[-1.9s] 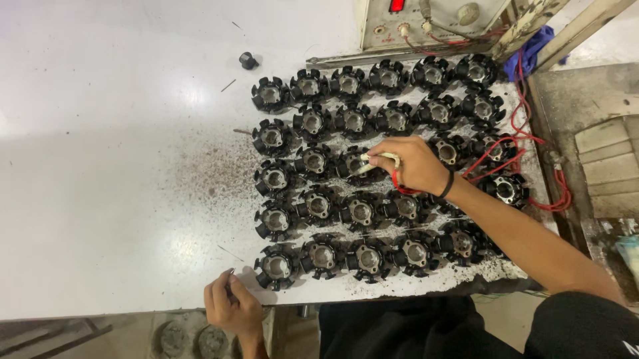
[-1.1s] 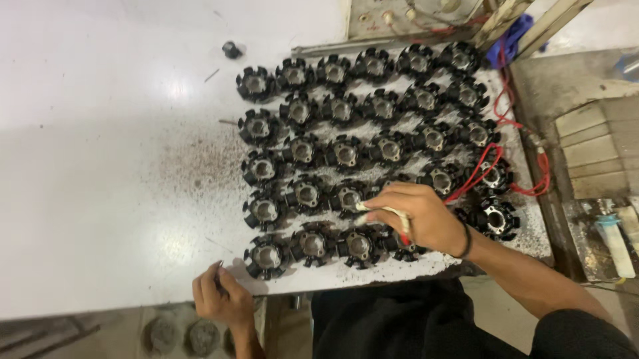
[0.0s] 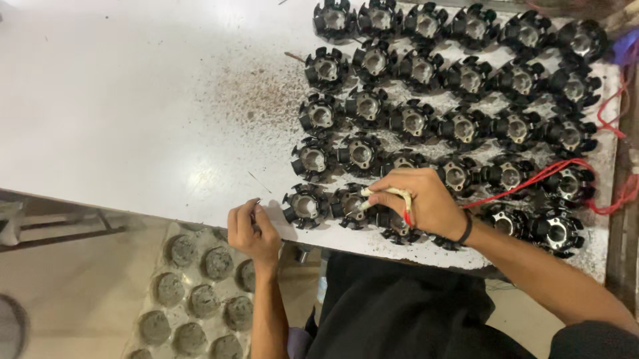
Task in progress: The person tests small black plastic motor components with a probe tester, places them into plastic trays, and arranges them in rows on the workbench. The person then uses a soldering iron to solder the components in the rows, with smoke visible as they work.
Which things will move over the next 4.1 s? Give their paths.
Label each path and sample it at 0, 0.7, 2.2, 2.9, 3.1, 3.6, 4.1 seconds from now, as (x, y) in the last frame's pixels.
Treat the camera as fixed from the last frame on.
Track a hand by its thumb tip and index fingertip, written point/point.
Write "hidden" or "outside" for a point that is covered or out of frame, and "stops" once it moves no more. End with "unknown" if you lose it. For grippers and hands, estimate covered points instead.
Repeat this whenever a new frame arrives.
test probe with red lead: (389, 192) (386, 159) (419, 2) (366, 7) (367, 10) (362, 59) (358, 112)
thin wire lead: (256, 206) (259, 210) (265, 216) (269, 217) stops
left hand: (253, 204)/(254, 197) (257, 211)/(258, 204) (263, 218)/(264, 211) (267, 217)/(267, 211) stops
right hand: (372, 199)/(371, 187) (373, 161)/(375, 154) (402, 10)/(405, 1) (352, 14)/(352, 7) (355, 22)/(354, 16) (347, 67)/(346, 59) (342, 119)/(342, 111)

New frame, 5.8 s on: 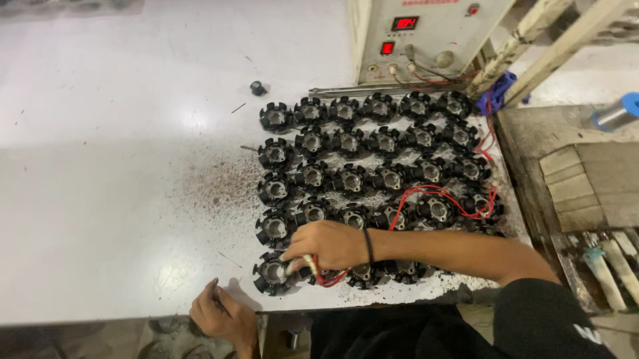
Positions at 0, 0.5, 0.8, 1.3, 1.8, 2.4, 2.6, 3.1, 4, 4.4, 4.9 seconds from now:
test probe with red lead: (307, 259) (524, 132) outside hidden hidden hidden hidden hidden hidden hidden hidden
thin wire lead: (215, 286) hidden hidden hidden (222, 268) (223, 248) (209, 270) (205, 276) (205, 276) hidden hidden
dirty plastic tray: (185, 341) (185, 341) (185, 341) (185, 341) (185, 341) (185, 341) (185, 341) outside outside (135, 303) (149, 225)
black motor stator: (276, 118) (276, 118) (276, 118) (276, 118) (276, 118) (276, 118) (276, 118) (276, 118) (269, 134) (267, 127) (251, 114)
black motor stator: (275, 153) (275, 153) (275, 153) (275, 153) (275, 153) (275, 153) (275, 153) (275, 153) (275, 150) (278, 143) (261, 134)

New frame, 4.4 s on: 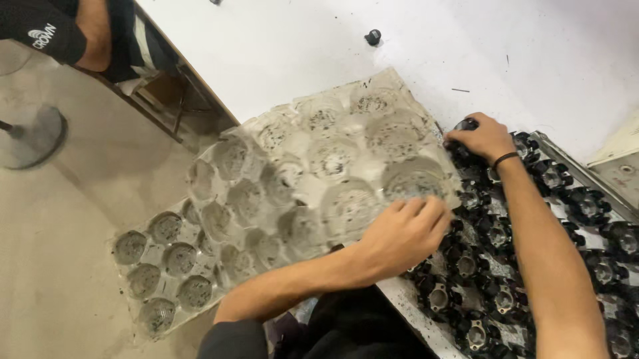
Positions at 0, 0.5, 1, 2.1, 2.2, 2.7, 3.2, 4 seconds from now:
dirty plastic tray: (324, 165) (332, 117) (331, 116) (331, 116) (331, 116) hidden hidden hidden
dirty plastic tray: (180, 261) (180, 261) (210, 237) (33, 171) (107, 156) (345, 108) (360, 111) (360, 111)
black motor stator: (466, 130) (482, 112) (458, 133) (466, 122) (483, 119) (553, 113) (436, 82) (435, 82)
black motor stator: (460, 150) (472, 131) (453, 152) (462, 142) (478, 140) (542, 137) (472, 118) (472, 118)
black motor stator: (431, 179) (431, 179) (431, 179) (431, 179) (431, 179) (436, 176) (440, 173) (406, 52)
black motor stator: (403, 204) (403, 204) (403, 204) (403, 204) (403, 204) (403, 204) (414, 193) (419, 142)
black motor stator: (516, 150) (516, 150) (516, 150) (516, 150) (516, 150) (516, 150) (516, 150) (537, 171)
black motor stator: (493, 174) (493, 174) (493, 174) (493, 174) (493, 174) (493, 174) (498, 169) (507, 159)
left hand: (427, 231)/(439, 208) (448, 189)/(452, 170) (308, 253)/(302, 243) (14, 145)/(3, 113) (162, 62)/(160, 17) (456, 161)/(457, 150) (439, 199)/(433, 180) (427, 143)/(415, 141)
right hand: (449, 135)/(469, 123) (458, 120)/(482, 88) (444, 147)/(457, 112) (447, 134)/(460, 104) (463, 130)/(477, 102) (514, 123)/(541, 88) (411, 103)/(432, 66) (480, 167)/(517, 143)

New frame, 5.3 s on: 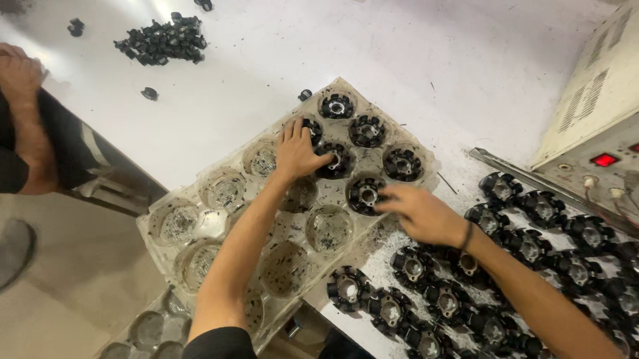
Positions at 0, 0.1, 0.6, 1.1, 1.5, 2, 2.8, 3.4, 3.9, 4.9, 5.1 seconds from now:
dirty plastic tray: (295, 194) (295, 194) (295, 194) (295, 194) (295, 194) (296, 194) (373, 153) stops
clear plastic tray: (155, 329) (155, 329) (155, 329) (155, 329) (155, 329) (155, 329) (155, 329) (155, 329) (155, 329) (196, 328) (194, 328)
black motor stator: (348, 289) (348, 289) (350, 286) (388, 299) (282, 153) (232, 187) (310, 162) stops
black motor stator: (366, 194) (442, 141) stops
black motor stator: (427, 231) (427, 231) (410, 265) (332, 220) (297, 192) (373, 151) stops
black motor stator: (412, 265) (412, 265) (420, 280) (334, 233) (328, 228) (415, 176) stops
black motor stator: (390, 310) (390, 310) (390, 310) (399, 312) (288, 162) (335, 129) stops
black motor stator: (500, 188) (500, 188) (500, 188) (500, 188) (500, 188) (500, 188) (507, 191) (445, 204) (343, 193) stops
black motor stator: (485, 219) (485, 219) (485, 219) (485, 219) (485, 219) (485, 219) (485, 219) (434, 204) (386, 214) stops
black motor stator: hidden hidden hidden (467, 258) (467, 258) (467, 258) (467, 258) (467, 258) (438, 257) (392, 254) (361, 244)
black motor stator: (445, 301) (445, 301) (445, 301) (445, 301) (445, 301) (445, 301) (445, 301) (445, 301) (445, 301) (392, 268) (362, 256)
black motor stator: (426, 344) (426, 344) (426, 344) (426, 344) (426, 344) (426, 344) (426, 344) (434, 340) (394, 268) (271, 200) (271, 200)
left hand: (333, 155)/(304, 130) (330, 153)/(305, 128) (347, 316)/(348, 289) (387, 336)/(395, 304) (304, 170)/(283, 155) (262, 199)/(230, 192) (339, 170)/(310, 164) outside/(451, 338) (402, 291)/(386, 270) (307, 304)/(300, 302) (300, 299)/(298, 300)
right hand: (397, 212)/(373, 207) (445, 252)/(403, 236) (419, 294)/(395, 265) (334, 248)/(320, 212) (317, 229)/(312, 194) (404, 198)/(398, 170) (474, 189)/(497, 163) (419, 218)/(440, 171) (363, 211)/(354, 193) (380, 295)/(370, 255) (343, 285)/(325, 239)

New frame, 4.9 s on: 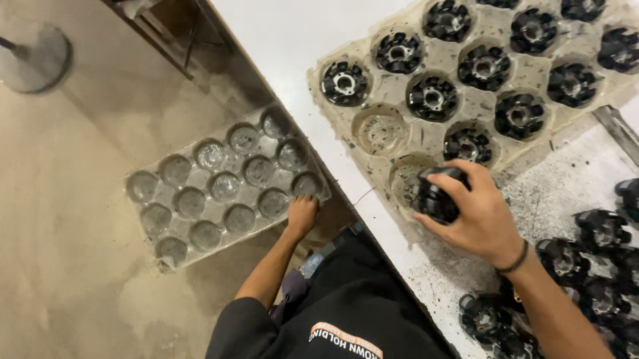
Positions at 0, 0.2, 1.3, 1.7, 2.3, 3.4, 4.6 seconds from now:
clear plastic tray: (225, 185) (223, 185) (351, 132) (492, 74) (453, 81) (494, 71) (494, 71)
black motor stator: (442, 189) (409, 169) (362, 125) hidden hidden hidden hidden
black motor stator: (435, 202) (404, 181) (393, 177) hidden hidden hidden hidden
black motor stator: hidden hidden (637, 199) (600, 233) outside outside outside
black motor stator: (603, 232) (603, 232) (603, 232) (588, 237) outside (638, 49) (638, 49)
black motor stator: (561, 266) (561, 266) (561, 266) (561, 266) (561, 266) (561, 266) (613, 142)
black motor stator: (519, 293) (519, 293) (519, 293) (519, 293) (519, 293) (519, 293) (588, 146)
black motor stator: outside outside outside outside outside outside (609, 247)
right hand: (423, 221)/(433, 179) (386, 199)/(387, 147) (594, 203)/(636, 210) (564, 227)/(604, 235) (620, 81)/outside (614, 246)/(635, 257) (567, 248)/(596, 244)

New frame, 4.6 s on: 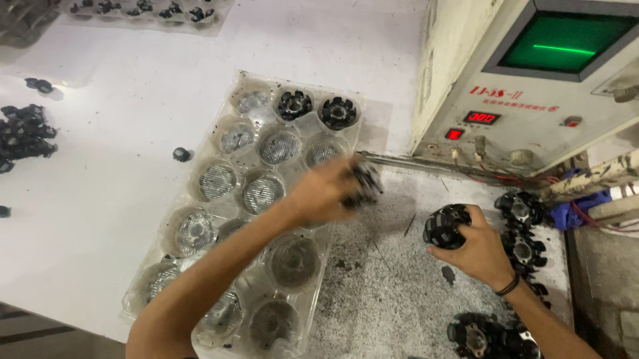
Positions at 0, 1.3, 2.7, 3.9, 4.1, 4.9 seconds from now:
black motor stator: (363, 179) (247, 93) stops
black motor stator: (355, 191) (228, 131) stops
black motor stator: outside outside (352, 293) (185, 223) stops
black motor stator: (451, 221) (276, 139) stops
black motor stator: (441, 231) (322, 151) stops
black motor stator: (474, 339) (474, 339) (354, 279) (232, 235) stops
black motor stator: outside outside outside outside outside (157, 280)
black motor stator: (519, 208) (524, 206) (306, 188) (206, 177) stops
black motor stator: (522, 250) hidden (301, 202) stops
black motor stator: (528, 345) (528, 345) hidden (524, 309) (540, 334) (353, 299)
left hand: (352, 207)/(356, 194) (313, 200)/(307, 166) (344, 307)/(338, 283) (342, 306)/(331, 284) outside (230, 291)/(214, 283)
right hand: (427, 249)/(441, 228) (470, 199)/(496, 188) (297, 217)/(301, 190) (508, 326)/(520, 289) (522, 358)/(523, 309) (351, 333)/(343, 276)

